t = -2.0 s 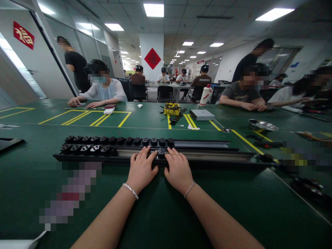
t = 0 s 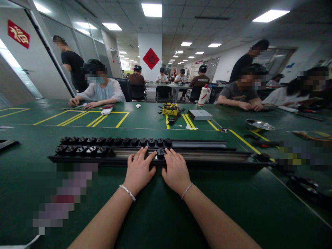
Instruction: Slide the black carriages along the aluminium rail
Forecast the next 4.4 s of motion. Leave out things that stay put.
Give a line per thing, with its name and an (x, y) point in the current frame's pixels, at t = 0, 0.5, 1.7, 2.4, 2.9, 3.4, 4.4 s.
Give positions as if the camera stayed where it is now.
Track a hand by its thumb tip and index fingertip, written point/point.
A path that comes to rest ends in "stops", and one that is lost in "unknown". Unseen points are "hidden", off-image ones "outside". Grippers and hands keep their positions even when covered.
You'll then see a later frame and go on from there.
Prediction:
left hand: (153, 166)/(156, 152) (153, 167)/(155, 153) (154, 166)/(156, 153) (156, 166)/(158, 152) (157, 166)/(158, 152) (159, 167)/(160, 153) (160, 166)/(160, 151)
right hand: (164, 167)/(163, 156) (164, 167)/(162, 157) (165, 166)/(163, 157) (168, 166)/(165, 158) (168, 166)/(165, 157) (169, 165)/(165, 157) (174, 168)/(167, 155)

